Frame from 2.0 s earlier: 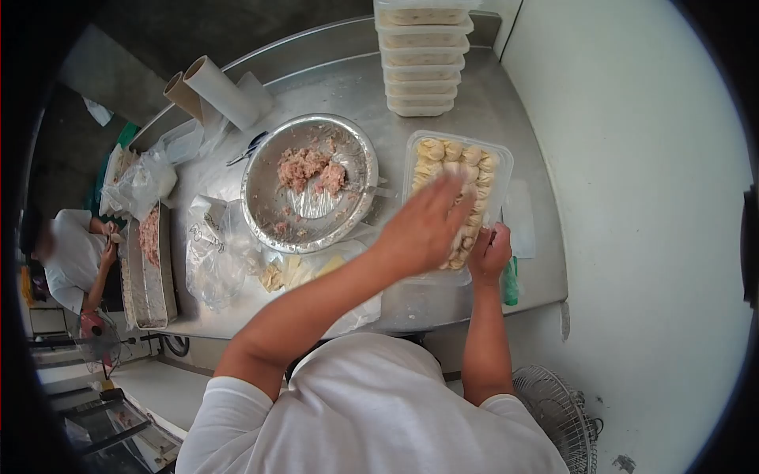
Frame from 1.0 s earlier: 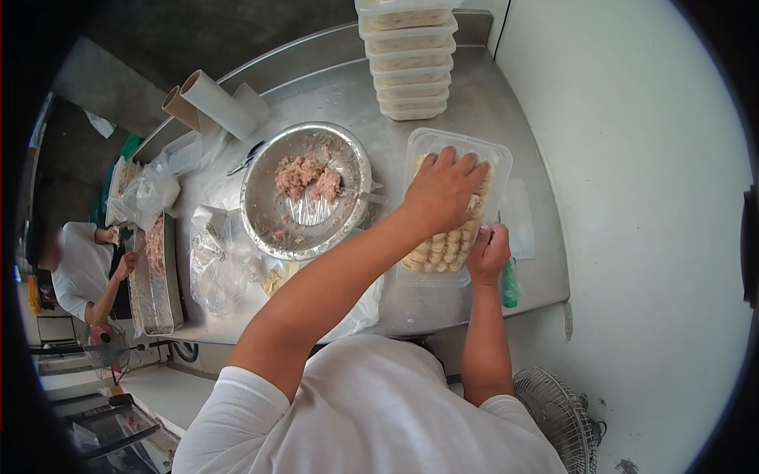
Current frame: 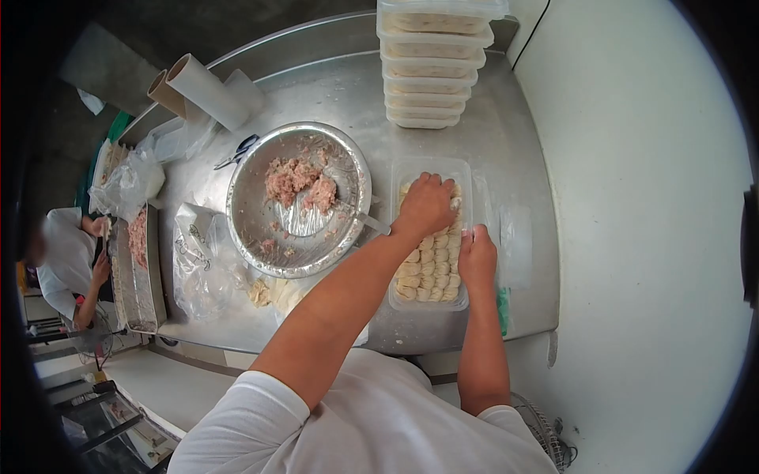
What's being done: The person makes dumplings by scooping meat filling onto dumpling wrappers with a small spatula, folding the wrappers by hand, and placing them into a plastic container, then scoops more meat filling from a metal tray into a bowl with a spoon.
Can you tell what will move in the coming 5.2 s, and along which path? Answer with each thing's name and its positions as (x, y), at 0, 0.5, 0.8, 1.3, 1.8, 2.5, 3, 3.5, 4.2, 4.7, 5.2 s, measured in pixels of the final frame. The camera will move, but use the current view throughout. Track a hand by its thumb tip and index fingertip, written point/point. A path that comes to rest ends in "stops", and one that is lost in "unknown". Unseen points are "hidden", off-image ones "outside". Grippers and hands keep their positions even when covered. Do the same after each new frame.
small metal spatula: (362, 217) (362, 217) (362, 217) (340, 214) (472, 236) (487, 257) (489, 258) (449, 225) (301, 189) (320, 161) (326, 197)
folded dumpling: hidden hidden hidden (292, 312) (362, 285) (455, 181) (452, 181) (436, 183) hidden hidden hidden
pink minced meat filling: (298, 185) (298, 185) (298, 185) (298, 185) (298, 185) (298, 185) (298, 185) (298, 185) (292, 187) (305, 183) (293, 207)
left hand: (455, 207)/(450, 185) (446, 242)/(451, 212) (313, 313)/(315, 300) (302, 315)/(295, 300) (373, 290)/(372, 271) (448, 188)/(457, 173) (446, 191)/(447, 173) (354, 317)/(362, 297) (326, 314)/(326, 303) (268, 301)/(270, 298) (271, 299)/(280, 287)
right hand: (465, 231)/(471, 237) (486, 231)/(478, 232) (466, 241)/(465, 237) (354, 230)/(357, 228) (469, 266)/(471, 265) (472, 282)/(473, 283) (474, 282)/(473, 284) (459, 259)/(455, 251) (302, 197)/(305, 197) (318, 156)/(319, 155) (328, 193)/(334, 197)

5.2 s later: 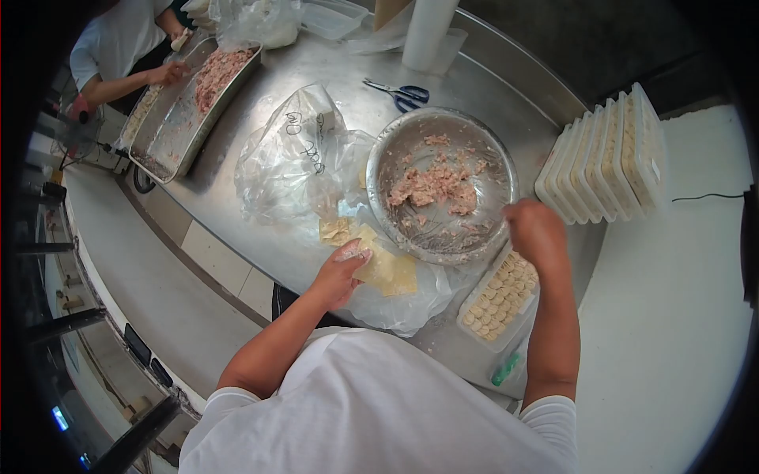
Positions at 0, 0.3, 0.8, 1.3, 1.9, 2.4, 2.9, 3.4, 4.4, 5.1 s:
small metal spatula: (496, 218) (493, 190) (511, 188) (494, 186) (460, 213) (472, 254) (467, 242) (476, 236) (461, 248) (456, 239)
stack of yellow dumpling wrappers: (372, 258) (372, 249) (376, 245) (379, 243) (380, 249) (374, 261) (378, 262) stops
pink minced meat filling: (435, 188) (434, 188) (434, 202) (433, 201) (431, 202) (434, 205) stops
left hand: (367, 254)/(368, 244) (370, 240)/(370, 231) (372, 234)/(372, 225) (374, 230)/(379, 224) (376, 236)/(383, 231) (370, 253)/(373, 240) (374, 253)/(382, 247) stops
right hand: (515, 225)/(510, 228) (512, 196)/(508, 196) (534, 198)/(529, 197) (511, 201)/(500, 197) (500, 240)/(495, 237) (493, 261)/(488, 258) (488, 249)/(485, 247) (499, 249)/(492, 246) (490, 260)/(480, 253) (473, 251)/(469, 251)

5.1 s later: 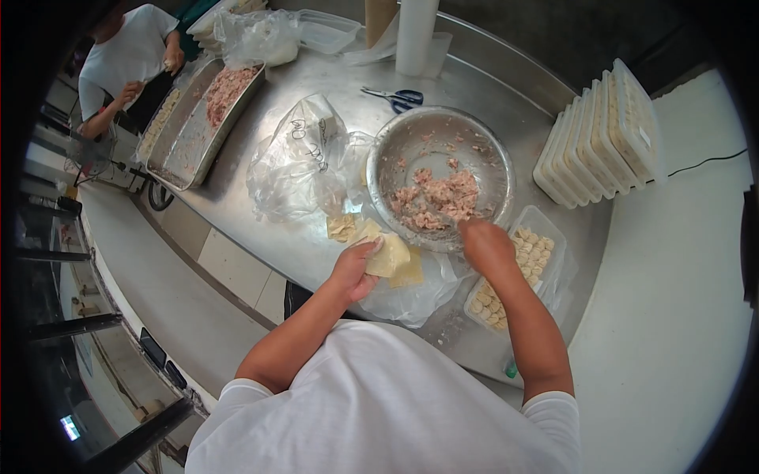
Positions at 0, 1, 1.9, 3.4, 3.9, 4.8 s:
small metal spatula: (454, 223) (450, 189) (450, 169) (453, 176) (451, 173) (442, 181)
stack of yellow dumpling wrappers: (387, 252) (382, 267) stops
left hand: (377, 238)/(390, 235) (383, 261)/(384, 255) (382, 270)/(386, 259) stops
right hand: (471, 233)/(468, 234) (461, 167)/(453, 169) (488, 144)/(486, 170) (487, 151)/(476, 178) (508, 149)/(498, 174) (452, 156)/(452, 177)

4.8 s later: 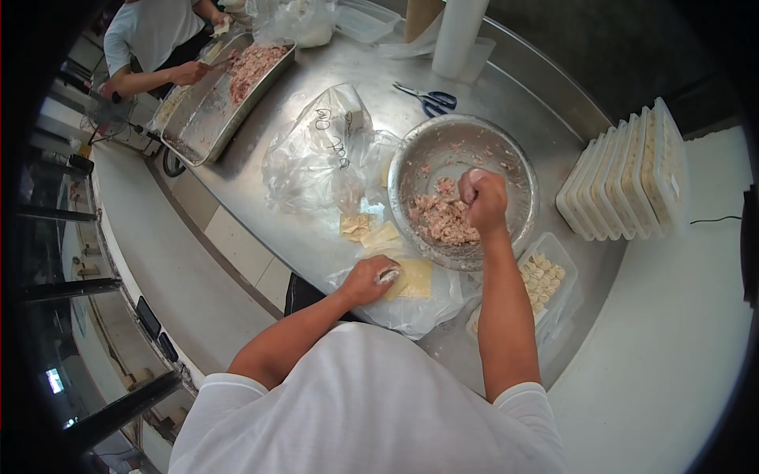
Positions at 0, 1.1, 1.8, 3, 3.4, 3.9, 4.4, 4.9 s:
small metal spatula: (467, 201) hidden (506, 200) (508, 173) (503, 191) (506, 192) (505, 208) (503, 216)
stack of yellow dumpling wrappers: (394, 278) hidden (391, 233) stops
pink minced meat filling: (446, 217) hidden (454, 218) (460, 207) stops

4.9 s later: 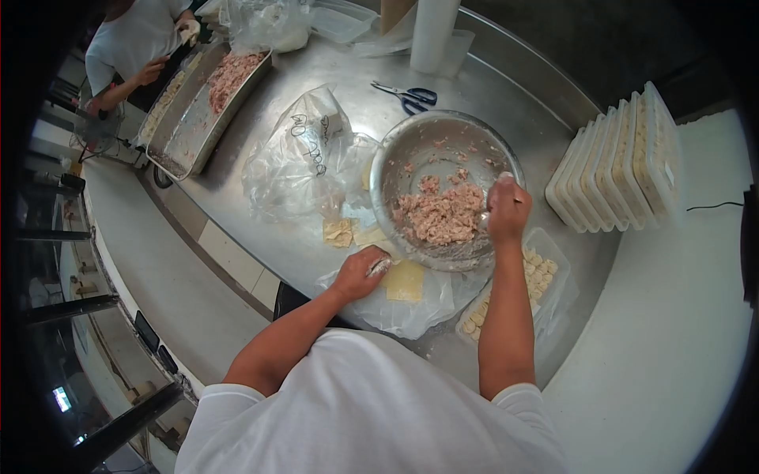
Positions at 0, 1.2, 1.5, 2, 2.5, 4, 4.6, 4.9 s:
small metal spatula: (485, 214) (485, 225) (479, 226) (462, 226) (480, 203) (478, 172) (472, 179) (472, 177)
right hand: (516, 178)/(507, 200) (512, 199)/(499, 223) (506, 195)/(494, 222) (497, 205)/(481, 232) (525, 178)/(509, 205) (509, 124)/(497, 154) (500, 129)/(487, 156) (499, 131)/(489, 160)

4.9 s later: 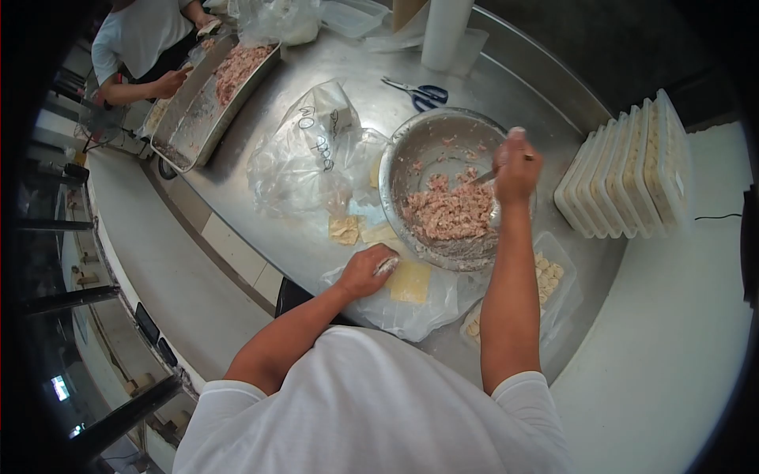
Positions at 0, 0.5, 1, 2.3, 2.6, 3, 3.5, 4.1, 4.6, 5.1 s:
small metal spatula: (484, 178) (484, 180) (498, 180) (498, 189) (488, 193) (479, 191) (499, 194) (482, 216) (487, 223) (466, 233)
right hand: (512, 132)/(502, 161) (517, 133)/(504, 160) (530, 139)/(522, 168) (531, 157)/(519, 186) (526, 159)/(515, 187) (503, 152)/(494, 181) (527, 159)/(515, 186) (508, 179)/(497, 207) (523, 204)/(510, 225) (498, 194)/(488, 222)

